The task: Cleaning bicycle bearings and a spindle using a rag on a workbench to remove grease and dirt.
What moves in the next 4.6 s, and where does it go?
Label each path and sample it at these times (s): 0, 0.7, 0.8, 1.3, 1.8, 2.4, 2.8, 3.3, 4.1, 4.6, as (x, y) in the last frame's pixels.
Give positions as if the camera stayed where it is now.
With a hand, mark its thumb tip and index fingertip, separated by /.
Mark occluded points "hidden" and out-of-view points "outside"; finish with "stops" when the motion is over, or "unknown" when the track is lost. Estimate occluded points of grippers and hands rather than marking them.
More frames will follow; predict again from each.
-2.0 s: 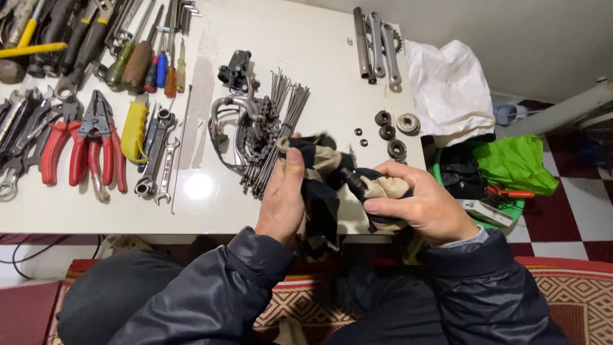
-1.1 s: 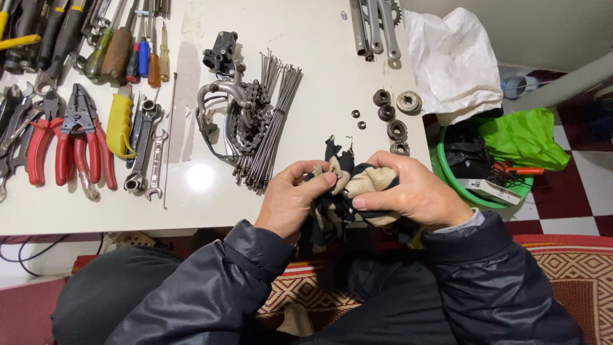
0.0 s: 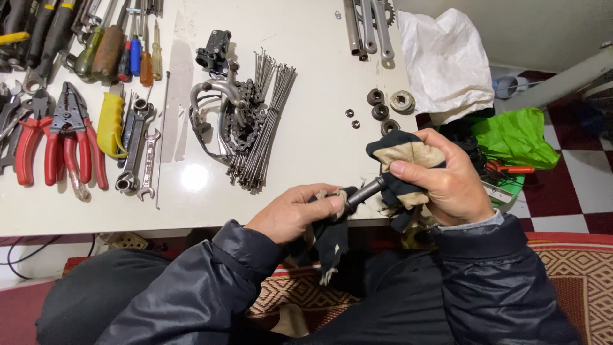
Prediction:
dark metal spindle: (365, 193) hidden hidden hidden (371, 158) (377, 157) (364, 172) (376, 180) (351, 173) (349, 172)
black and beige rag: (329, 235) (340, 209) (340, 212) (347, 200) (342, 239) (336, 248) (343, 223) (340, 252) (340, 239) (337, 238)
black and beige rag: (404, 171) (380, 163) (383, 162) (374, 175) (403, 160) (390, 166) (390, 147) (411, 150) (374, 147) (358, 162)
left hand: (339, 200)/(345, 194) (351, 194)/(349, 176) (351, 195)/(352, 182) (354, 202)/(342, 178) (350, 188)/(359, 196) (353, 187)/(361, 196) (350, 197)/(352, 183) (360, 195)/(357, 212) (344, 184)/(354, 175) (338, 186)/(340, 200)
right hand: (389, 163)/(398, 149) (380, 149)/(381, 160) (377, 152)/(367, 152) (372, 150)/(366, 154) (432, 130)/(388, 119) (392, 156)/(370, 147) (440, 127)/(387, 116) (417, 134)/(392, 133) (384, 129)/(371, 123) (357, 155)/(359, 142)

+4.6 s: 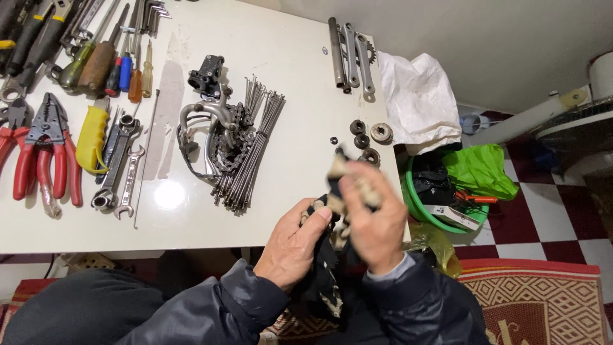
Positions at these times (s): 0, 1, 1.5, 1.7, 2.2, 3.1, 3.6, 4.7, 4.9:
dark metal spindle: (338, 196) (334, 195) (335, 174) (342, 171) (333, 196) (345, 188) (340, 179) (344, 192) (342, 193)
black and beige rag: (325, 261) (323, 251) (316, 248) (318, 253) (316, 268) (316, 263) (308, 267) (321, 266) (323, 257)
black and beige rag: (347, 187) (350, 183) (373, 178) (340, 185) (354, 177) (353, 198) (364, 204) (362, 207) (363, 195)
left hand: (327, 209)/(328, 223) (328, 204)/(329, 219) (319, 199)/(324, 211) (321, 198)/(330, 215) (320, 200)/(329, 208) (327, 196)/(337, 211) (315, 192)/(345, 206) (331, 213)/(322, 230) (330, 214)/(325, 228)
right hand: (346, 181)/(347, 169) (353, 173)/(344, 171) (392, 160)/(393, 149) (336, 184)/(340, 164) (339, 180)/(344, 169) (375, 156)/(355, 188) (384, 173)/(368, 175) (368, 176)/(362, 202) (365, 183)/(364, 172)

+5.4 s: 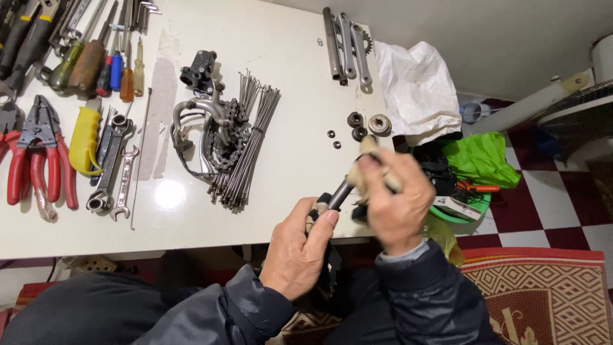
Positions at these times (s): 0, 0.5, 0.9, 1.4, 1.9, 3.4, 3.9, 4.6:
dark metal spindle: (341, 195) (331, 208) (344, 195) (349, 173) (345, 196) (350, 199) (343, 203) (343, 202)
black and beige rag: (325, 249) (313, 276) (310, 272) (320, 254) (323, 265) (321, 283) (310, 276) (311, 288)
black and beige rag: (367, 172) (349, 192) (376, 174) (345, 194) (371, 176) (367, 182) stops
left hand: (331, 214)/(332, 219) (324, 206)/(328, 218) (324, 204)/(329, 222) (326, 211)/(320, 228) (330, 212)/(325, 232) (336, 214)/(328, 233) (326, 207)/(340, 222) (323, 206)/(318, 226)
right hand: (365, 159)/(366, 148) (340, 181)/(342, 171) (376, 157)/(384, 149) (339, 189)/(343, 175) (374, 163)/(374, 158) (378, 158)/(382, 192) (369, 169)/(360, 157) (378, 168)/(374, 164)

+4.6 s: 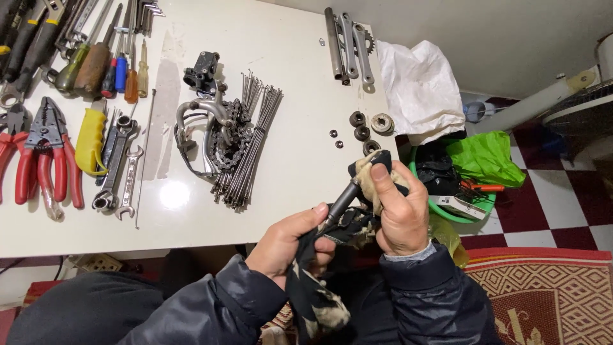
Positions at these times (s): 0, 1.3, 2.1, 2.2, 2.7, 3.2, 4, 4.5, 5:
dark metal spindle: (344, 200) (355, 197) (348, 196) (348, 201) (353, 208) (350, 205) (345, 193) (352, 201) (362, 201)
black and beige rag: (312, 286) (323, 265) (321, 264) (320, 267) (330, 237) (328, 219) (317, 234) (322, 264) (320, 276)
black and beige rag: (369, 184) (377, 174) (379, 174) (376, 177) (384, 197) (381, 207) (382, 201) (370, 201) (380, 202)
left hand: (324, 204)/(319, 225) (337, 212)/(332, 230) (331, 212)/(331, 229) (332, 214)/(341, 222) (338, 229)/(337, 221) (337, 230)/(325, 205) (325, 215)/(333, 206) (334, 216)/(346, 218) (334, 218)/(337, 234)
right hand: (378, 166)/(374, 162) (395, 146)/(394, 179) (400, 153)/(370, 145) (361, 169)/(370, 157) (371, 175)/(374, 181) (364, 173)/(364, 183) (404, 149)/(376, 154) (380, 178)/(366, 175) (398, 179)/(368, 171)

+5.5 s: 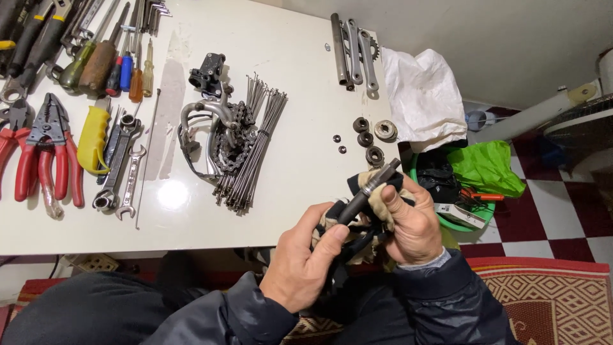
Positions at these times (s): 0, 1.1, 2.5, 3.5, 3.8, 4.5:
dark metal spindle: (357, 203) (351, 197) (350, 209) (390, 82) (358, 75) (332, 87)
black and beige rag: (332, 259) (332, 252) (328, 220) (311, 203) (299, 189) (324, 210)
black and beige rag: (375, 206) (368, 210) (379, 194) (401, 151) (373, 138) (344, 133)
left hand: (342, 229)/(343, 210) (341, 224)/(340, 212) (335, 233)/(328, 211) (323, 199)/(320, 187) (313, 185)/(302, 175) (336, 215)/(327, 196)
right hand: (386, 188)/(371, 177) (373, 180)/(359, 172) (364, 208)/(366, 187) (383, 97)/(381, 108) (351, 90)/(362, 100) (332, 105)/(340, 111)

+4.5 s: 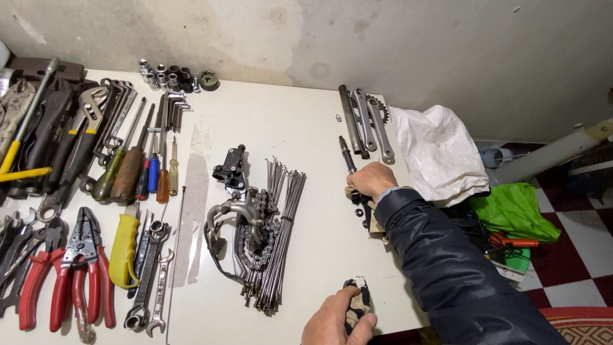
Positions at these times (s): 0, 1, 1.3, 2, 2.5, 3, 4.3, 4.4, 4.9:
black and beige rag: (356, 302) (347, 298) (342, 279) (327, 270) stops
black and beige rag: (366, 209) (399, 212) (469, 223) (497, 269) (506, 282) (511, 283) (469, 319) (468, 319) (463, 340)
round metal bearing cup: (406, 248) (406, 248) (406, 248) (406, 248) (406, 248) (406, 248) (421, 286) (419, 287) (423, 294)
left hand: (372, 316)/(357, 287) (363, 308)/(344, 282) (353, 301)/(333, 253) (372, 295)/(374, 276) (401, 287)/(387, 279) (417, 261)/(399, 249) (458, 310)/(435, 282) (461, 315)/(435, 285) (459, 328)/(433, 290)
right hand: (352, 183)/(360, 187) (367, 174)/(380, 176) (492, 188)/(485, 186) (540, 237)/(524, 232) (546, 247)/(533, 241) (554, 251)/(546, 244) (477, 285)/(461, 273) (473, 285)/(462, 278) (466, 282)/(453, 281)

